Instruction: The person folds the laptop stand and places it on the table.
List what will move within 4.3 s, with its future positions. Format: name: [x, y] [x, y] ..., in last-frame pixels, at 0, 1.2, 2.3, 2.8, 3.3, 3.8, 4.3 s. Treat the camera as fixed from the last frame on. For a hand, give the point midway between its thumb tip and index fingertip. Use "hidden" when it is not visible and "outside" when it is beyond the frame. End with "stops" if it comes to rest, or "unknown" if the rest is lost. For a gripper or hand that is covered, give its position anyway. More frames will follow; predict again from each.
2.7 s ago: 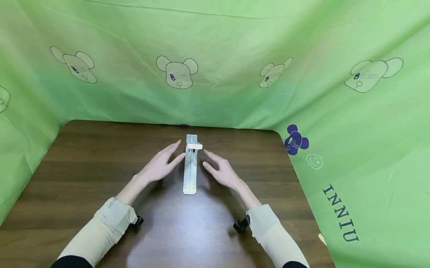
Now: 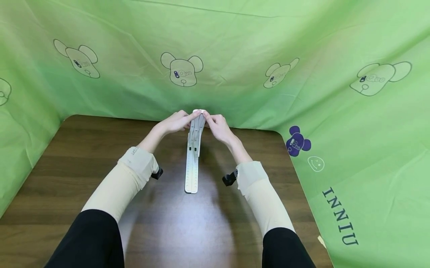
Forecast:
left hand: [209, 118] [210, 116] [199, 129] [201, 141] stops
right hand: [214, 118] [214, 116] [219, 138] [213, 146] [210, 149] [210, 147] [210, 143]

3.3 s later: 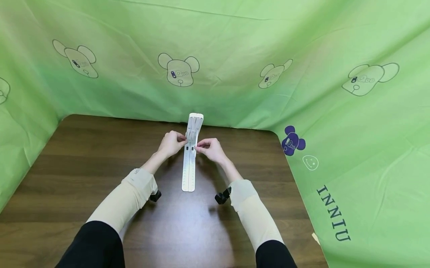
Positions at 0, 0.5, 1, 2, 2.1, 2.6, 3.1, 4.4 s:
left hand: [198, 140] [199, 141] [199, 140] [199, 134] [199, 135] [198, 134] [199, 124] [203, 127]
right hand: [207, 148] [206, 146] [207, 142] [206, 136] [206, 136] [206, 138] [214, 130] [209, 127]

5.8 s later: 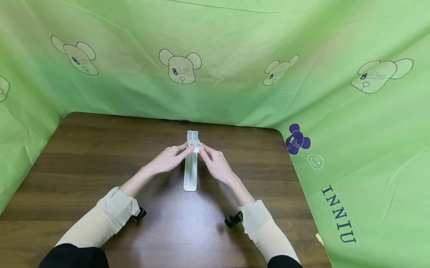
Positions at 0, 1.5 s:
left hand: [203, 143] [199, 169]
right hand: [210, 145] [207, 171]

